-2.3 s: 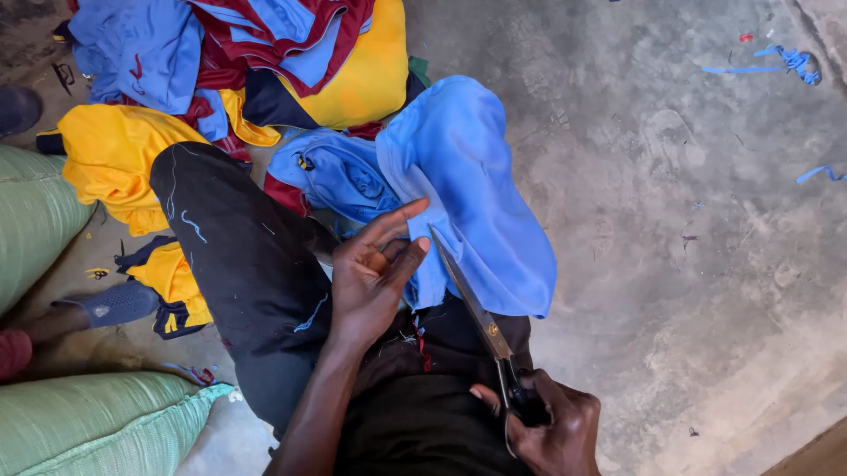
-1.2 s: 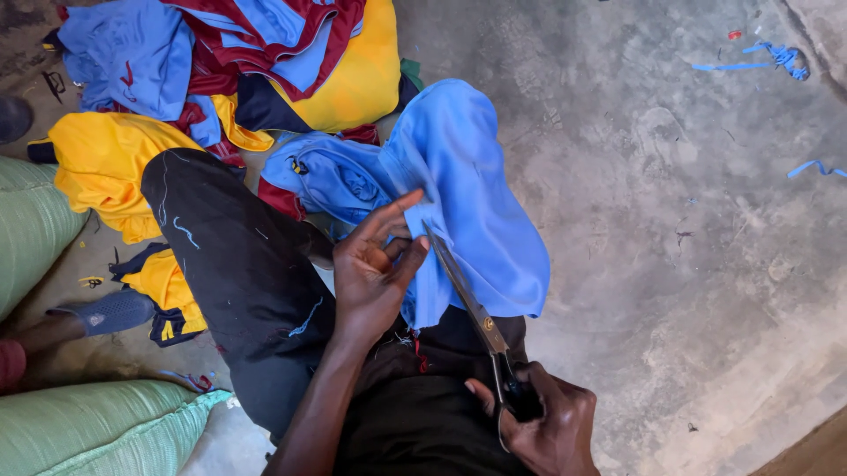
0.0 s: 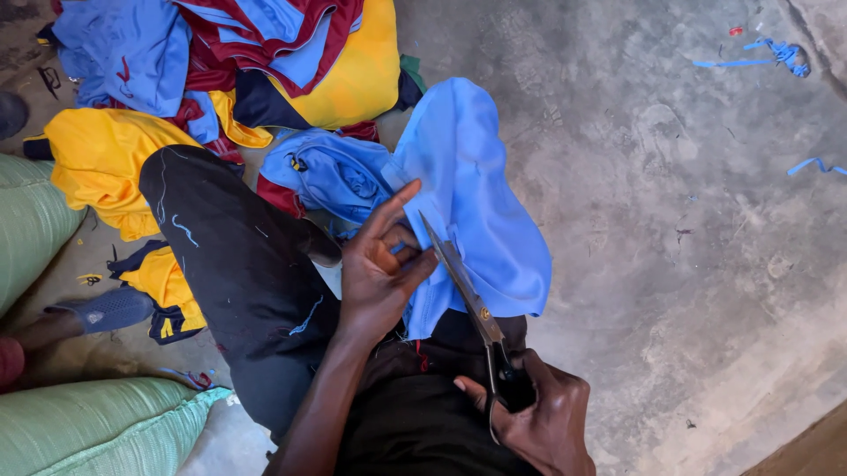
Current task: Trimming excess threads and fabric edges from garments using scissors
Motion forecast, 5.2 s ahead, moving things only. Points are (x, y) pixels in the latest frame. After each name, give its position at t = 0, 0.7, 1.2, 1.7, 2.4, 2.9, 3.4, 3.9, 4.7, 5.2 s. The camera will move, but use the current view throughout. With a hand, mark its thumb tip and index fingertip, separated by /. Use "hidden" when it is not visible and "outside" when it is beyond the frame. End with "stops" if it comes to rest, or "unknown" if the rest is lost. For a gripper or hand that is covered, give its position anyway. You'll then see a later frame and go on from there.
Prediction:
large black-handled scissors: (482, 315) (492, 311) (492, 310) (494, 317) (528, 305) (607, 260) (512, 330) (495, 286) (491, 280) (474, 255)
light blue shirt with maroon V-neck: (468, 205) (472, 211) (474, 215) (472, 219) (476, 223) (484, 259) (487, 214) (480, 223) (462, 223) (454, 224)
left hand: (442, 249)/(416, 182) (451, 251)/(430, 183) (450, 251)/(431, 182) (443, 245)/(422, 183) (484, 285)/(457, 199) (460, 300)/(472, 222) (517, 128)/outside (451, 205)/(434, 168) (411, 168)/(384, 147) (370, 162)/(375, 155)
right hand: (462, 378)/(511, 385) (476, 373)/(529, 391) (477, 371)/(525, 387) (475, 385)/(533, 392) (502, 358)/(534, 371) (547, 328)/(574, 326) (468, 398)/(509, 389) (470, 353)/(485, 361) (472, 354)/(495, 354) (474, 326)/(503, 312)

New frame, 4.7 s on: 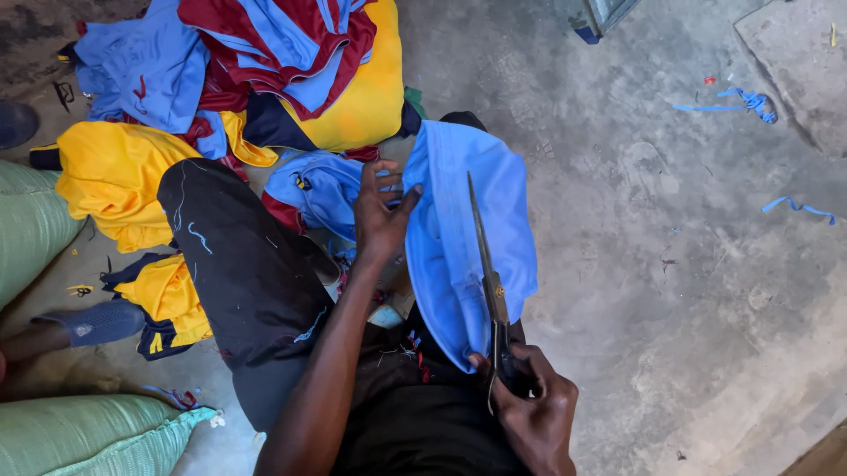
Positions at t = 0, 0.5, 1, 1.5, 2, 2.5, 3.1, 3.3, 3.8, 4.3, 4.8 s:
large black-handled scissors: (494, 291) (478, 267) (465, 267) (459, 267) (462, 271) (456, 275) (453, 284) (452, 285) (464, 278) (524, 312) (517, 337)
left hand: (420, 186)/(395, 167) (382, 179)/(386, 173) (384, 181)/(383, 164) (386, 183)/(384, 165) (382, 180)/(382, 161) (388, 185)/(390, 169) (382, 188)/(384, 172) (383, 189)/(385, 173) (385, 193)/(388, 174) (459, 233)/(452, 224) (408, 203)/(399, 204)
right hand: (475, 362)/(497, 363) (478, 334)/(506, 321) (482, 341)/(498, 316) (470, 343)/(491, 319) (476, 348)/(490, 323) (471, 347)/(483, 329) (469, 362)/(486, 335) (469, 362)/(483, 334) (475, 353)/(489, 329) (485, 379)/(508, 377) (496, 407)/(532, 403)

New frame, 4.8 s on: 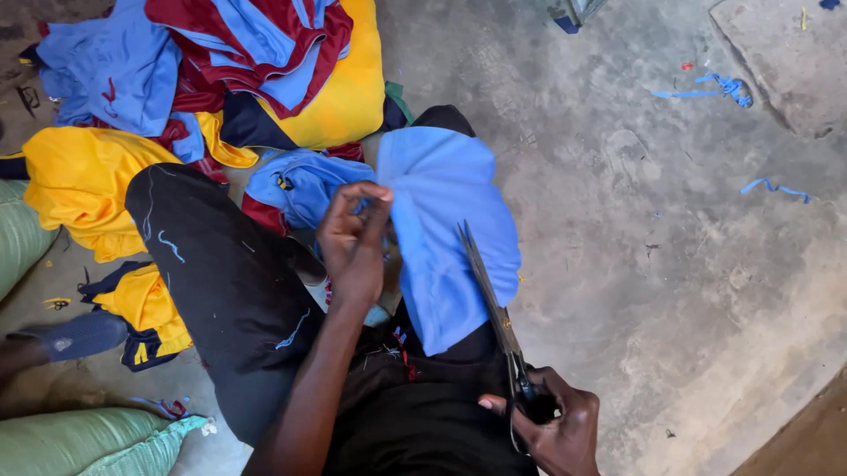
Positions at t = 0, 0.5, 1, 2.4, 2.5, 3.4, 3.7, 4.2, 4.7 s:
large black-handled scissors: (504, 327) (498, 327) (490, 343) (491, 320) (493, 320) (490, 315) (489, 317) (485, 317) (484, 306)
left hand: (389, 197)/(379, 198) (420, 267)/(424, 240) (436, 264)/(425, 207) (461, 256)/(444, 194) (460, 257)/(443, 196) stops
right hand: (486, 397)/(521, 391) (480, 401)/(525, 396) (471, 415)/(516, 409) (467, 387)/(514, 385) (472, 387)/(514, 387) (467, 385)/(516, 386) (474, 380)/(508, 386) (469, 384)/(512, 395) (468, 374)/(505, 384)

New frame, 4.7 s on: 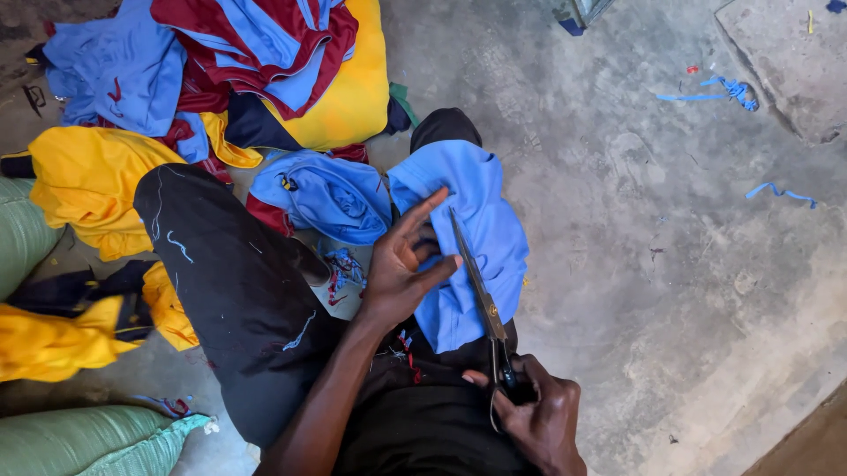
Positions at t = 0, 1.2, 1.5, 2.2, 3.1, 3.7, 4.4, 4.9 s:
left hand: (459, 257)/(445, 195) (443, 234)/(436, 194) (454, 245)/(433, 179) (450, 246)/(432, 181) (445, 241)/(418, 175) (445, 243)/(413, 177) (431, 230)/(413, 184) (438, 239)/(414, 180)
right hand: (472, 376)/(509, 386) (480, 375)/(520, 383) (472, 374)/(523, 377) (479, 370)/(523, 375) (473, 375)/(520, 366) (473, 372)/(519, 363) (476, 372)/(520, 359) (488, 370)/(528, 377)

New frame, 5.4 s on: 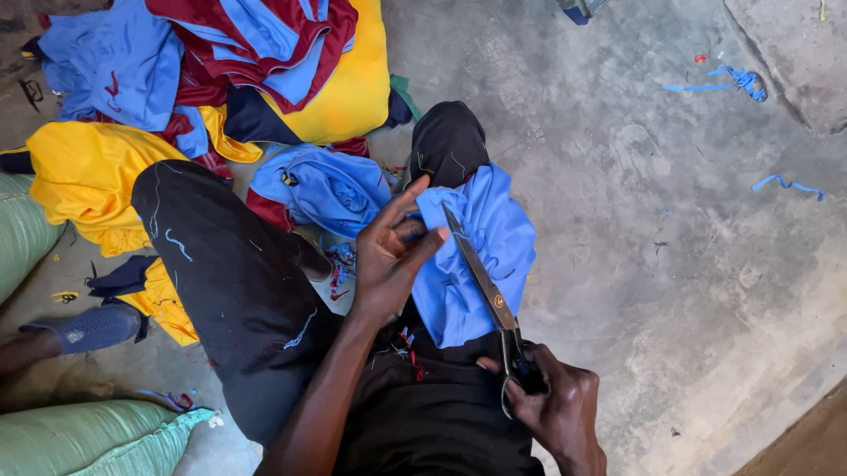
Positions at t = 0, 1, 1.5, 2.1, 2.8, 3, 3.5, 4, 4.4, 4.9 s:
large black-handled scissors: (499, 301) (503, 300) (507, 295) (490, 239) (566, 245) (584, 248) (559, 206) outside (587, 238) (680, 180)
light blue shirt with maroon V-neck: (472, 253) (473, 253) (474, 253) (455, 229) (472, 204) (456, 211) (471, 191) (429, 190) (463, 276) (479, 250)
left hand: (443, 234)/(424, 181) (433, 224)/(431, 200) (436, 224)/(431, 200) (381, 166)/(383, 168) (470, 237)/(460, 215) (363, 216)/(365, 218) (472, 201)/(450, 167) (100, 157)/(146, 225) (375, 300)/(375, 300) (446, 209)/(433, 189)
right hand: (489, 367)/(527, 372) (485, 364)/(532, 350) (522, 361)/(529, 356) (485, 315)/(498, 309) (535, 301)/(534, 302) (548, 299)/(548, 307) (512, 245)/(523, 260) (787, 232)/outside (585, 301)/(589, 297) (600, 239)/(634, 245)

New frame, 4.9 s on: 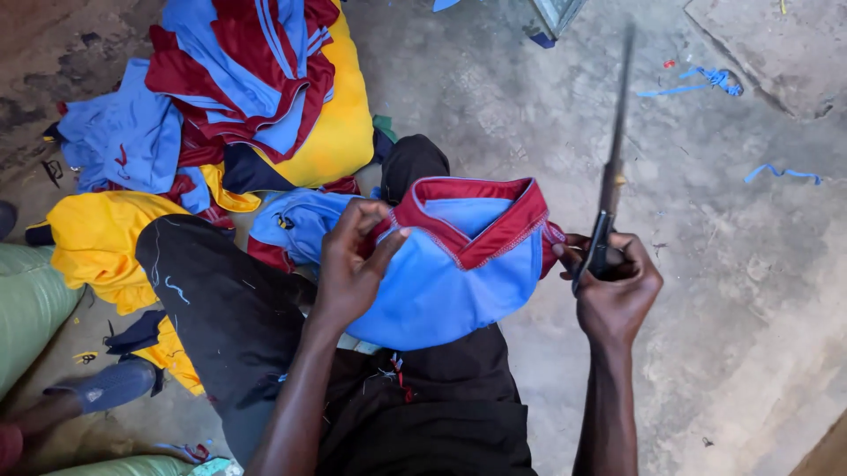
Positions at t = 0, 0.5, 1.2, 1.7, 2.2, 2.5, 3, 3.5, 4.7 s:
large black-handled scissors: (613, 182) (535, 257) (582, 138) (541, 243) (459, 393) (460, 394) (432, 421) (425, 398) (425, 398)
light blue shirt with maroon V-neck: (447, 268) (437, 282) (439, 237) (427, 252) (435, 257) stops
left hand: (405, 233)/(390, 216) (402, 227)/(397, 202) (369, 212)/(367, 191) (374, 319)/(381, 307) (361, 284)/(367, 276) (491, 299)/(478, 290) (400, 233)/(403, 218) (383, 251)/(373, 224) (364, 250)/(360, 225)
right hand: (554, 245)/(586, 247) (525, 316)/(542, 317) (527, 217)/(550, 212) (557, 310)/(550, 289) (556, 422)/(510, 398) (561, 438)/(519, 408) (530, 459)/(513, 444) (492, 392)/(490, 384) (516, 328)/(526, 312)

